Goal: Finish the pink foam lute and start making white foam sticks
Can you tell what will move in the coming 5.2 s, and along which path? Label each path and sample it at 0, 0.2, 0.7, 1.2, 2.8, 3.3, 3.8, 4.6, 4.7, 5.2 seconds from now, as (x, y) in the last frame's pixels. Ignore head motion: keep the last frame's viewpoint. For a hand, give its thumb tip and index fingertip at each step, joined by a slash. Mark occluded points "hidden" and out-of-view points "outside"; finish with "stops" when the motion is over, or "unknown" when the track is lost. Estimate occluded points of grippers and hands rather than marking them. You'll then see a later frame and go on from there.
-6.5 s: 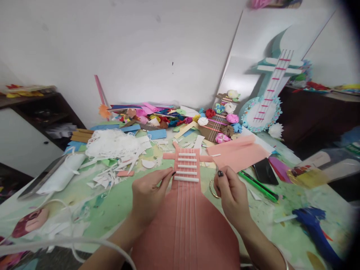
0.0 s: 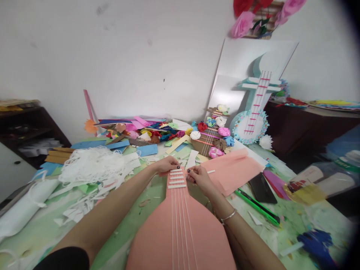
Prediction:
small pink foam peg strip: hidden hidden hidden hidden (166, 162) (159, 158) (150, 154) (177, 185) (177, 187) (178, 188)
blue hot glue gun: (317, 245) (317, 245) (317, 245) (317, 245) (317, 245) (297, 218) (275, 189) (216, 193) stops
left hand: (182, 169)/(178, 173) (182, 168)/(179, 173) (174, 166)/(176, 162) (167, 173)/(169, 167) (159, 156)/(165, 149) unknown
right hand: (188, 170)/(188, 174) (188, 170)/(189, 173) (184, 179)/(187, 170) (185, 181)/(190, 169) unknown

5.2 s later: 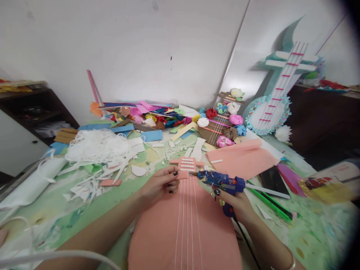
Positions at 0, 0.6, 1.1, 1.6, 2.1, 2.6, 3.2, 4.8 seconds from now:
small pink foam peg strip: (182, 175) (182, 176) (181, 176) (182, 178) (181, 177) (181, 177) (178, 174) (181, 205)
blue hot glue gun: (223, 184) (223, 184) (222, 186) (222, 184) (222, 186) (221, 185) (241, 174) hidden
left hand: (180, 174)/(176, 176) (180, 175)/(177, 176) (179, 175)/(178, 176) (181, 177)/(179, 179) (180, 175)/(179, 179) (180, 175)/(178, 180) (179, 175)/(175, 180) (179, 203)/(179, 205)
right hand: (214, 190)/(213, 190) (215, 190)/(213, 189) (214, 195)/(212, 192) (215, 191)/(214, 191) (215, 194)/(212, 189) (215, 195)/(212, 189) (238, 181)/(234, 188) unknown

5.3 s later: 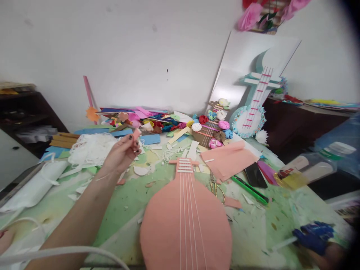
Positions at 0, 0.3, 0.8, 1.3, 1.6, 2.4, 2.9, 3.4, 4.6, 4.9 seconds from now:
pink foam lute: (186, 217) (186, 217) (186, 217) (188, 216) (189, 215) (196, 203) (196, 208) stops
small pink foam peg strip: (136, 135) (146, 141) (160, 148) (163, 148) (161, 155) (171, 149) (174, 152) stops
left hand: (134, 137)/(132, 138) (144, 144)/(143, 146) (159, 150)/(159, 151) (163, 151)/(158, 158) (159, 154)/(154, 159) (165, 146)/(165, 149) (170, 148)/(166, 154) stops

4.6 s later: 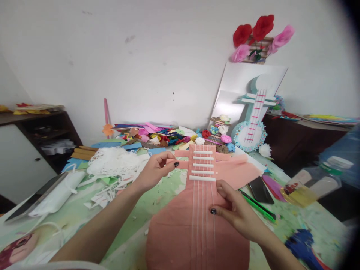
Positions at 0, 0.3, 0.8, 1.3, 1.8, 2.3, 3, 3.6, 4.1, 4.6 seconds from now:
left hand: (179, 162)/(174, 165) (179, 161)/(174, 165) (179, 162)/(175, 166) (180, 162)/(176, 165) (179, 162)/(175, 166) (171, 158)/(171, 164) (177, 152)/(175, 156) (159, 150)/(159, 152) (126, 146)/(125, 149) (141, 162)/(138, 153)
right hand: (211, 205)/(210, 190) (211, 206)/(210, 189) (211, 206)/(212, 194) (211, 207)/(213, 198) (211, 207)/(211, 196) (211, 206)/(211, 195) (211, 208)/(209, 194) (212, 208)/(212, 197) stops

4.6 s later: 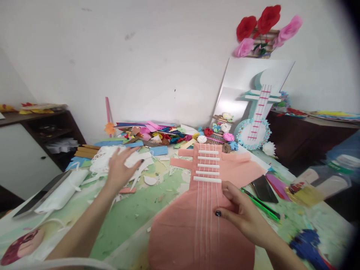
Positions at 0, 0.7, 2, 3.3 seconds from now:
left hand: (142, 160)/(139, 151) (185, 162)/(189, 166) (187, 162)/(191, 164) (177, 159)/(185, 161)
right hand: (215, 207)/(216, 196) (214, 207)/(213, 194) (213, 205)/(216, 199) (212, 203)/(210, 188)

